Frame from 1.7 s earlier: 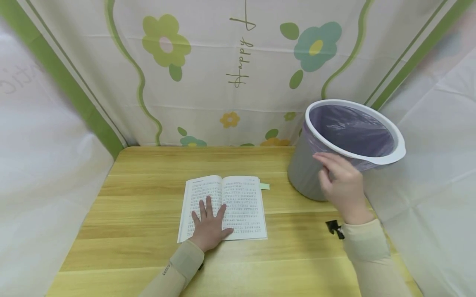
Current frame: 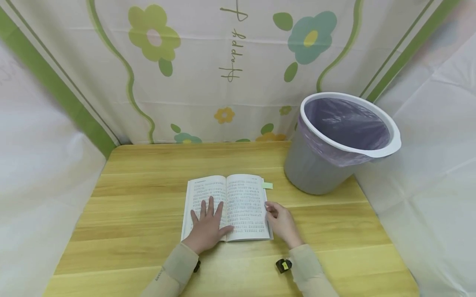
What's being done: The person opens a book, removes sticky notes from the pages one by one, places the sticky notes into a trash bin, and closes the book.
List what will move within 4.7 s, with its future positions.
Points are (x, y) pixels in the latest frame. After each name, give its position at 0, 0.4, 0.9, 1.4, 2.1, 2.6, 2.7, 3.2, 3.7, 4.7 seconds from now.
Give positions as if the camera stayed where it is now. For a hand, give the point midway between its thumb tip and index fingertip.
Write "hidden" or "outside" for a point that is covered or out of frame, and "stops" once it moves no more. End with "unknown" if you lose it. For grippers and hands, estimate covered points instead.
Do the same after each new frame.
light green sticky tab: (268, 186) (268, 186) (268, 186) (268, 186) (268, 186) (270, 182) (269, 179) (269, 178) (268, 174) (267, 172)
left hand: (226, 215) (205, 203) (198, 205) stops
right hand: (267, 208) (266, 208) (266, 209) (265, 208) (263, 199) (264, 200) (265, 198) (265, 193) (263, 192) (263, 179)

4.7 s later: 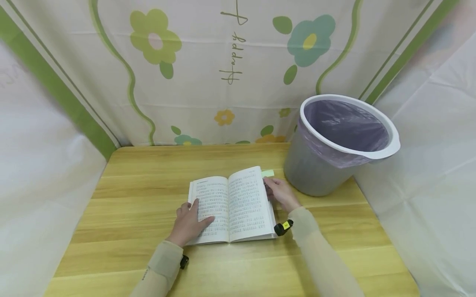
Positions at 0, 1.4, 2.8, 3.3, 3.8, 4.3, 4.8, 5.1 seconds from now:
light green sticky tab: (268, 173) (260, 174) (263, 184) stops
left hand: (203, 209) (201, 206) (216, 210) (229, 211) (235, 212) (237, 213) unknown
right hand: (263, 181) (251, 183) (261, 193) (262, 194) (266, 200) (260, 208) (251, 217) (248, 215)

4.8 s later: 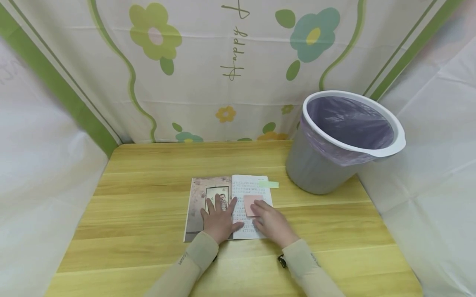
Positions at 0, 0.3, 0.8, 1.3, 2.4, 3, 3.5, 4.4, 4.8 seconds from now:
pink square sticky note: (254, 205) (253, 205) (253, 204) (253, 204) (254, 200) (255, 199) (257, 197) (269, 194) (277, 195)
right hand: (252, 215) (250, 214) (247, 213) (249, 211) (254, 206) (256, 202) (261, 200) (274, 196) (282, 195)

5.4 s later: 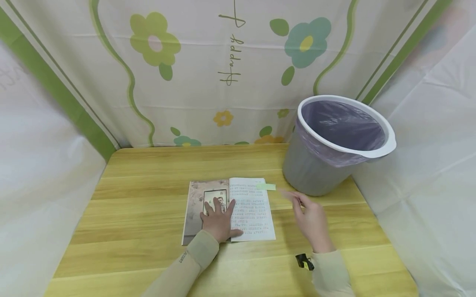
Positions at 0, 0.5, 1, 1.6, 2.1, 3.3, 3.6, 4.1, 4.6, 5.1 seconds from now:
pink square sticky note: (290, 196) (300, 191) (325, 179) (374, 139) (372, 120) (333, 141) hidden hidden hidden hidden
right hand: (293, 197) (309, 196) (338, 182) (393, 141) (389, 119) (353, 126) (359, 121) (365, 117) (327, 158) (298, 190)

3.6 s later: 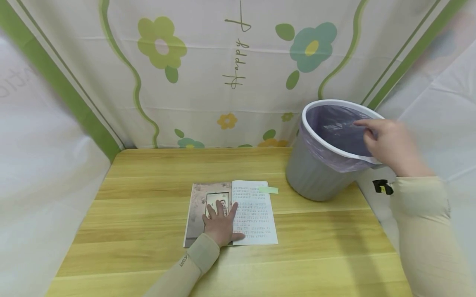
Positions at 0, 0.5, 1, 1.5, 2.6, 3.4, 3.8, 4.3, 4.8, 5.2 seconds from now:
right hand: (364, 126) (370, 123) (331, 163) (301, 194) (284, 195) (273, 191) stops

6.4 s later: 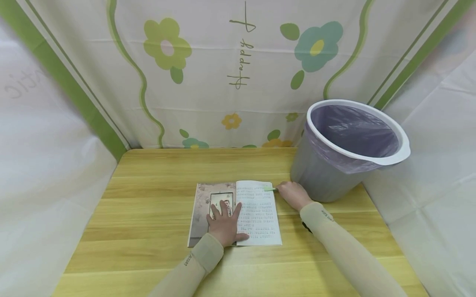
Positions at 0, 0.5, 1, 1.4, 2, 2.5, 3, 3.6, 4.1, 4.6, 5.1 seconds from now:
light green sticky tab: (271, 188) (272, 186) (272, 184) (271, 183) (272, 178) (286, 154) (350, 120) (384, 118) (362, 120) hidden hidden
right hand: (280, 191) (277, 189) (278, 186) (278, 185) (280, 180) (299, 160) (368, 123) (391, 114) (378, 123) (370, 129) (376, 120)

